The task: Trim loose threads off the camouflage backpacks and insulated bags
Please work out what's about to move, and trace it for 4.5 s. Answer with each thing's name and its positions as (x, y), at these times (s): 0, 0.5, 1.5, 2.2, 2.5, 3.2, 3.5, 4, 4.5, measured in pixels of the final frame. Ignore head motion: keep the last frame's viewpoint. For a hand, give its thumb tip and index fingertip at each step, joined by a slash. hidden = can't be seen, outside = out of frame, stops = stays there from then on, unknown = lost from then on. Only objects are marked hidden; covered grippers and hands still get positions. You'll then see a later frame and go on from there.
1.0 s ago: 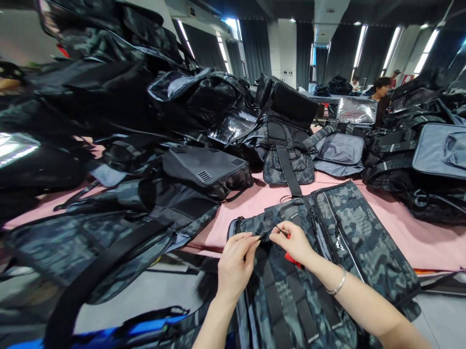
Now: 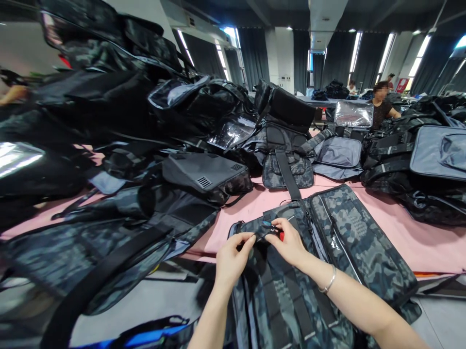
red-handled thread snips: (276, 232) (269, 236) (268, 234) (276, 236) (280, 233) (270, 237) (274, 233) (286, 225) (281, 227)
left hand: (256, 237)/(255, 238) (246, 236)/(247, 237) (250, 237)/(250, 237) (257, 241)/(257, 239) (263, 244)/(263, 238) (252, 241)/(254, 245) (251, 240)/(253, 243) (262, 219)/(262, 223) (266, 225)/(266, 228)
right hand: (269, 237)/(269, 229) (273, 237)/(269, 235) (272, 237)/(269, 237) (266, 241)/(267, 236) (269, 237)/(272, 244) (267, 240)/(265, 236) (273, 234)/(271, 234) (281, 226)/(283, 223) (279, 230)/(279, 226)

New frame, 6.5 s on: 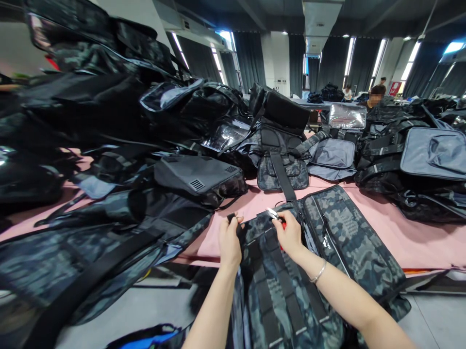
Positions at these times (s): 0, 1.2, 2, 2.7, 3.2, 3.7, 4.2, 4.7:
red-handled thread snips: (279, 219) (284, 217) (355, 344) (326, 283) (326, 284) (311, 298) (320, 296) (319, 298)
camouflage backpack with webbing: (307, 269) (304, 268) (299, 258) (292, 236) (292, 238) stops
left hand: (235, 218)/(240, 216) (225, 277)/(228, 269) unknown
right hand: (276, 221)/(276, 219) (279, 217)/(280, 214) (346, 345)/(337, 315) (319, 285)/(315, 277) (318, 283)/(316, 283) (301, 300)/(298, 297) (317, 303)/(315, 293) (318, 304)/(316, 296)

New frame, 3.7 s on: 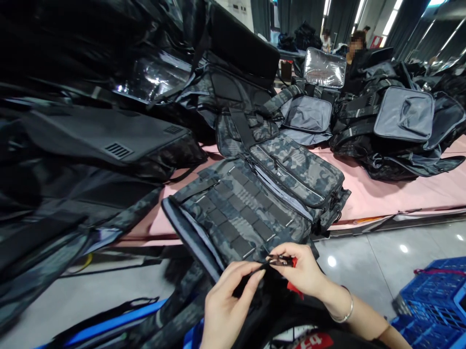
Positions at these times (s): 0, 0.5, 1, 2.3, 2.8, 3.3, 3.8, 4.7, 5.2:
red-handled thread snips: (282, 261) (291, 257) (291, 259) (290, 258) (291, 258) (291, 257) (291, 259) (286, 262) (296, 252)
left hand: (261, 275)/(261, 272) (251, 270)/(257, 267) (254, 272)/(262, 271) (253, 273)/(262, 273) (255, 270)/(258, 271) (259, 271)/(260, 267) (254, 266)/(256, 271) (254, 269)/(255, 273) (257, 272)/(258, 272)
right hand: (271, 265)/(269, 263) (289, 264)/(287, 255) (289, 264)/(287, 258) (288, 263)/(287, 257) (289, 263)/(287, 257) (288, 262)/(285, 256) (287, 264)/(285, 258) (284, 267)/(281, 261) (288, 258)/(286, 255)

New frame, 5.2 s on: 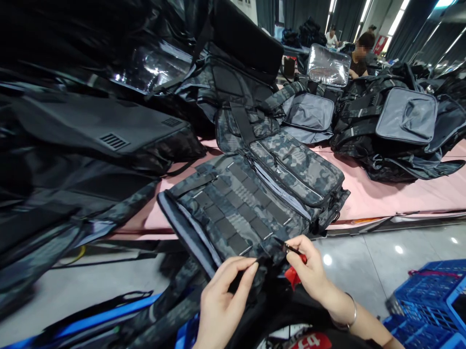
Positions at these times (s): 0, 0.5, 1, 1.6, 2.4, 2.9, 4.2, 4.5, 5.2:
red-handled thread snips: (294, 251) (282, 257) (283, 257) (280, 258) (283, 258) (284, 256) (283, 257) (281, 257) (337, 234)
left hand: (254, 270)/(255, 270) (255, 274)/(256, 264) (243, 260)/(239, 277) (245, 262)/(240, 276) (247, 263)/(241, 278) (248, 264)/(242, 278) (247, 260)/(242, 280) stops
right hand: (286, 257)/(284, 254) (269, 257)/(273, 266) (278, 263)/(277, 254) (275, 265)/(275, 255) (277, 264)/(277, 255) (278, 263)/(278, 255) (270, 264)/(275, 260) (272, 266)/(273, 258) (329, 218)/(323, 237)

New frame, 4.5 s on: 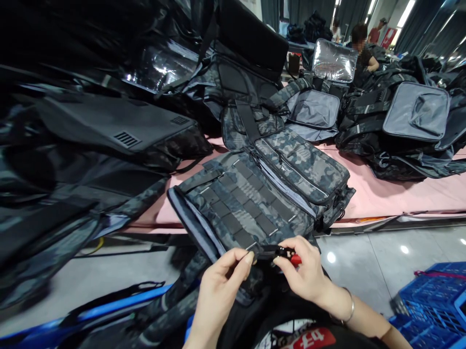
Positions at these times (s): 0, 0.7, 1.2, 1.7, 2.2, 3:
red-handled thread snips: (285, 253) (342, 232) (285, 251) (280, 254) (303, 247) (296, 253)
left hand: (252, 256)/(247, 273) (250, 256)/(246, 273) (244, 253)/(246, 267) (250, 254)/(249, 267) (256, 267)/(255, 282) (267, 256)/(272, 256)
right hand: (276, 261)/(278, 254) (334, 215)/(327, 235) (284, 254)/(280, 249) (279, 258)/(273, 252) (295, 253)/(296, 241) (292, 260)/(291, 251)

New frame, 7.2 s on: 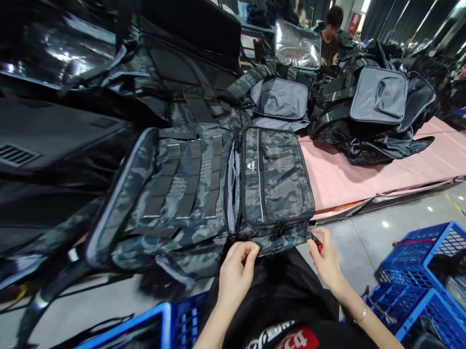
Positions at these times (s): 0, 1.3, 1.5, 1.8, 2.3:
red-handled thread snips: hidden (270, 245) (270, 244) (281, 244) (302, 229)
left hand: (256, 250)/(256, 256) (250, 249)/(251, 252) (248, 252)/(250, 257) (242, 253)/(252, 257) (270, 245)/(268, 250)

